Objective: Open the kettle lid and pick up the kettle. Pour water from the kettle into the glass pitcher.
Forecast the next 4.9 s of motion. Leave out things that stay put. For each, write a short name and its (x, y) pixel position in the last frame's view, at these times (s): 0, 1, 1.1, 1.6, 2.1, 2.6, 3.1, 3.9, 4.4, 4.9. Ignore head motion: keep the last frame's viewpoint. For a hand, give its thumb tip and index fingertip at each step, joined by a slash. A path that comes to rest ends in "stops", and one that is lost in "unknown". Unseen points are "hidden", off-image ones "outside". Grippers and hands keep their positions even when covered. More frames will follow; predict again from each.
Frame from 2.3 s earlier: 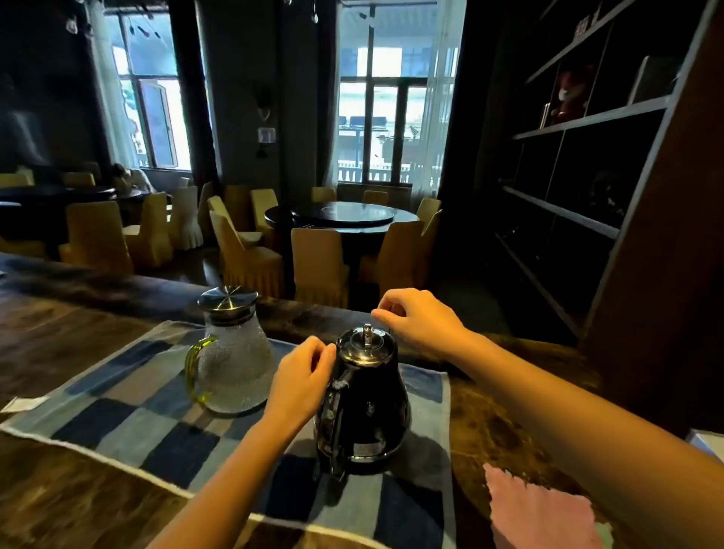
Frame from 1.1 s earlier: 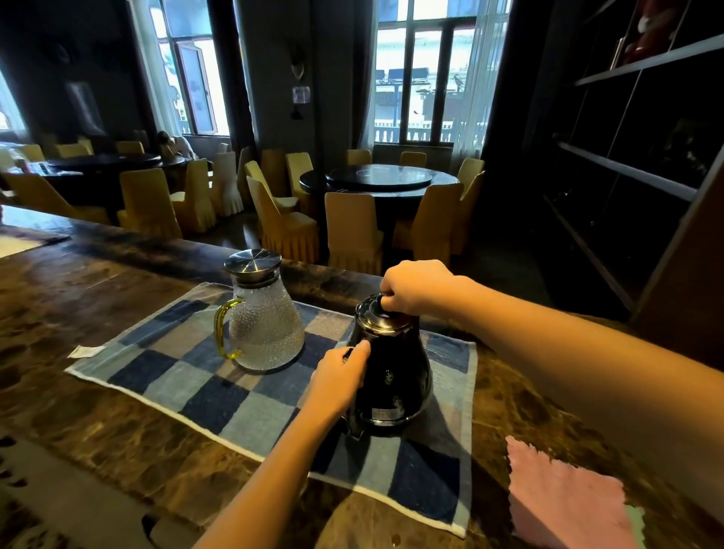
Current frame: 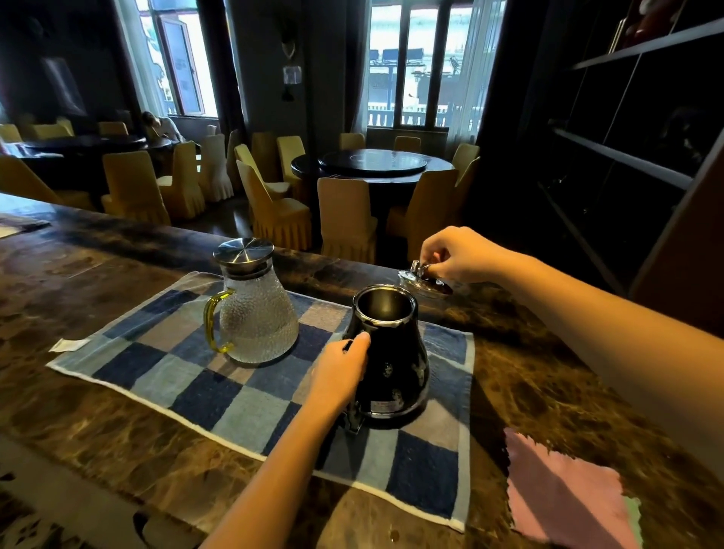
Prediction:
round metal kettle lid: (423, 281) (513, 378) stops
textured glass pitcher with yellow handle: (253, 306) (253, 306) (253, 306) (253, 306) (253, 306) (253, 306) (260, 310) (270, 312) (298, 203) (470, 217)
left hand: (367, 334)/(361, 360) (369, 334)/(369, 360) (369, 335)/(369, 359) (370, 332)/(377, 369) (261, 299)/(273, 311) (222, 297)/(226, 287) (241, 314)/(247, 290) (237, 310)/(250, 283) (254, 195)/(270, 168) (447, 211)/(439, 193)
right hand: (423, 272)/(423, 273) (503, 365)/(519, 368) (502, 367)/(519, 371) (464, 325)/(477, 304) (281, 263)/(282, 246) (186, 322)/(209, 278) (257, 294)/(249, 294) (280, 276)/(275, 298) (321, 132)/(330, 157) (481, 115)/(517, 140)

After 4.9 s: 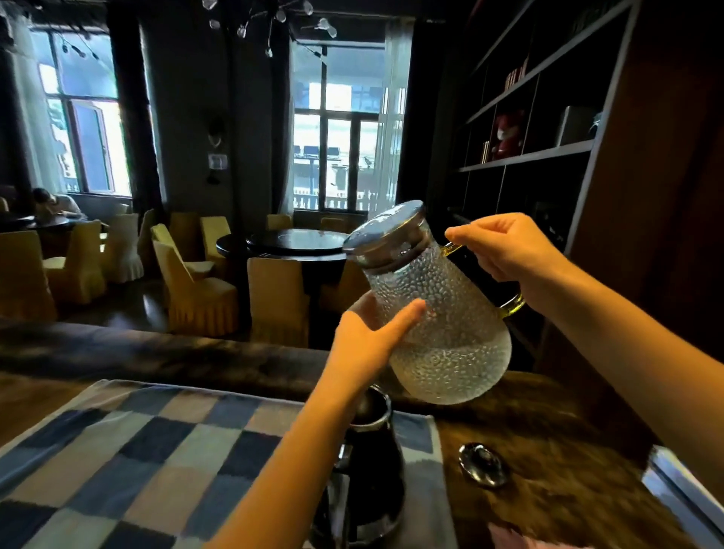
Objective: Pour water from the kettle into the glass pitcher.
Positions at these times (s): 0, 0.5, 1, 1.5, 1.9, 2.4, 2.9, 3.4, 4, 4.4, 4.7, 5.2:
textured glass pitcher with yellow handle: (436, 311) (471, 374) (473, 382) (457, 376) (455, 378) (449, 380) (442, 376) (442, 376) stops
left hand: (423, 312)/(407, 292) (453, 360)/(445, 373) (442, 373)/(441, 382) (426, 372)/(419, 372) (426, 374)/(428, 371) (419, 371)/(430, 372) (405, 370)/(417, 370) (403, 374)/(425, 376) (401, 373)/(429, 378) (403, 371)/(427, 373) (399, 374)/(427, 392) (396, 372)/(424, 386)
right hand: (441, 229)/(476, 251) (433, 298)/(468, 315) (409, 314)/(441, 324) (388, 313)/(422, 318) (380, 318)/(414, 318) (378, 321)/(409, 320) (371, 317)/(400, 316) (367, 318)/(396, 315) (367, 315)/(398, 309) (369, 316)/(395, 314) stops

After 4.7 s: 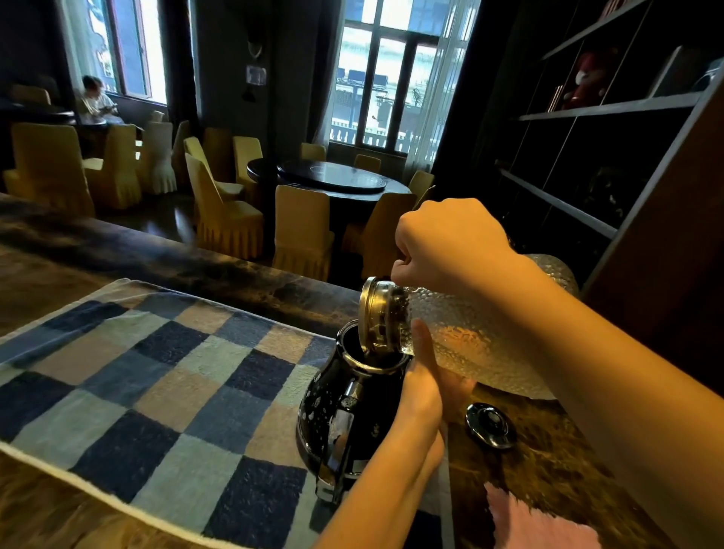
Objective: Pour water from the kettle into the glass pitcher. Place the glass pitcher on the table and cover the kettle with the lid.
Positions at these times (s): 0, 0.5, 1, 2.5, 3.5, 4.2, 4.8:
textured glass pitcher with yellow handle: (466, 325) (467, 326) (475, 345) (336, 239) (203, 332) (185, 338) (193, 343)
left hand: (425, 320)/(449, 345) (422, 317)/(447, 339) (438, 321)/(446, 335) (298, 194)/(313, 190) (175, 311)/(218, 294) (145, 303)/(165, 298) (339, 360)/(323, 385)
right hand: (400, 253)/(426, 254) (399, 254)/(427, 255) (417, 258)/(450, 273) (356, 138)/(378, 195) (149, 321)/(133, 338) (125, 366)/(128, 361) (487, 312)/(477, 310)

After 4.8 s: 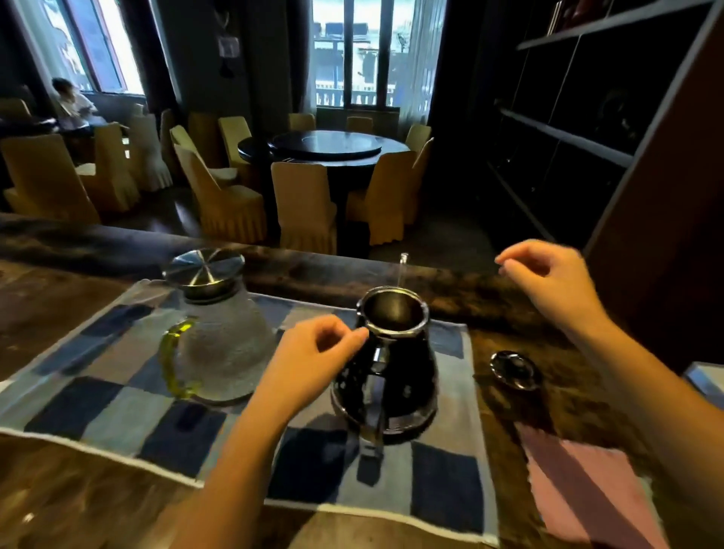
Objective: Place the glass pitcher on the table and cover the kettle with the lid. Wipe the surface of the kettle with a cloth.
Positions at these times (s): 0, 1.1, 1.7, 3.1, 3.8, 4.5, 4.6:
round metal kettle lid: (515, 370) (416, 279) (389, 315) (395, 309) stops
pink and green cloth: (588, 492) (588, 492) (588, 492) (588, 492) (565, 482) (504, 364) (437, 343)
left hand: (363, 330)/(351, 355) (380, 348)/(390, 380) (383, 347)/(392, 387) (414, 309)/(392, 276) (423, 305)/(404, 282) (420, 296)/(410, 288) (417, 295)/(408, 288)
right hand: (503, 263)/(493, 263) (404, 261)/(398, 266) (365, 296)/(365, 292) (521, 407)/(513, 401) (566, 456)/(571, 466) (567, 329)/(514, 314) (487, 307)/(450, 290)

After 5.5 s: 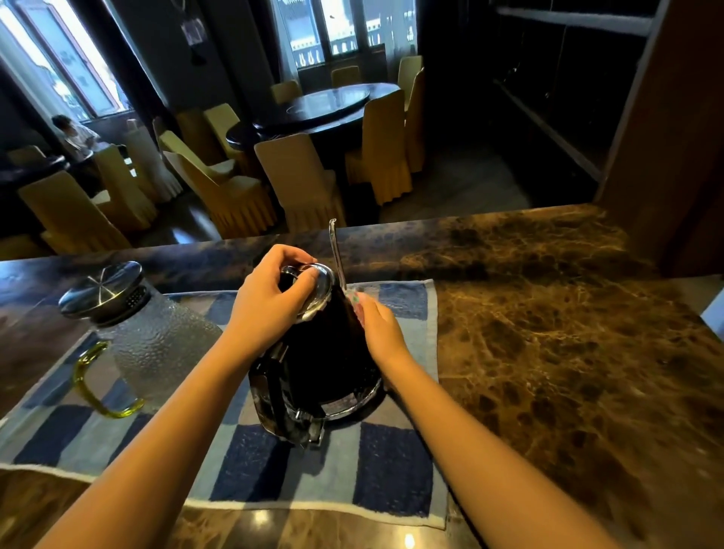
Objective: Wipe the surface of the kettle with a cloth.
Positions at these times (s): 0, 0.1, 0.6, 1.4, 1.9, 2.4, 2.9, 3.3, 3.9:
pink and green cloth: (355, 303) (364, 325) (357, 338) (363, 361) (353, 352) (349, 321) (349, 316) (373, 347) (377, 326)
right hand: (359, 294)/(338, 306) (370, 314)/(356, 298) (374, 317)/(360, 298) (324, 328)/(341, 288) (361, 331)/(361, 304) (366, 298)/(348, 289) (364, 286)/(345, 296) (337, 298)/(338, 263) (331, 274)/(319, 250)

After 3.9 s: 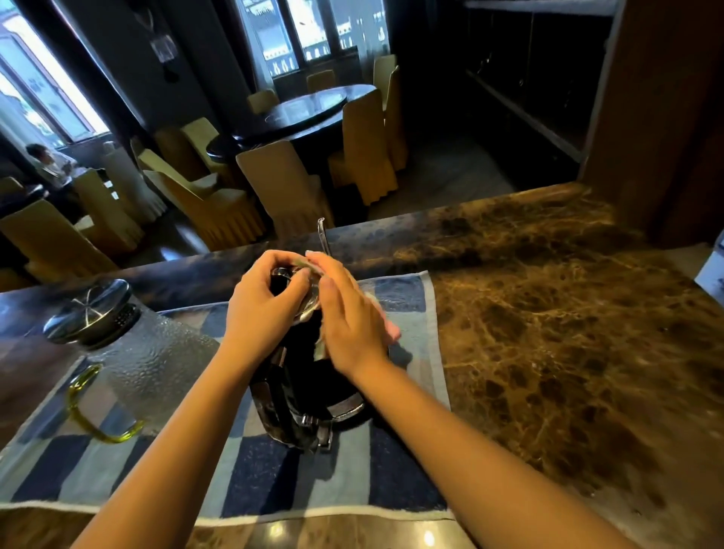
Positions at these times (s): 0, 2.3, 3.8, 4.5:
pink and green cloth: (377, 320) (365, 347) (248, 344) (206, 397)
left hand: (306, 268)/(309, 258) (306, 268)/(306, 260) (213, 306)/(259, 280) (243, 360)/(281, 388)
right hand: (324, 273)/(310, 250) (308, 323)/(335, 282) (191, 263)/(156, 287) (246, 288)/(249, 293)

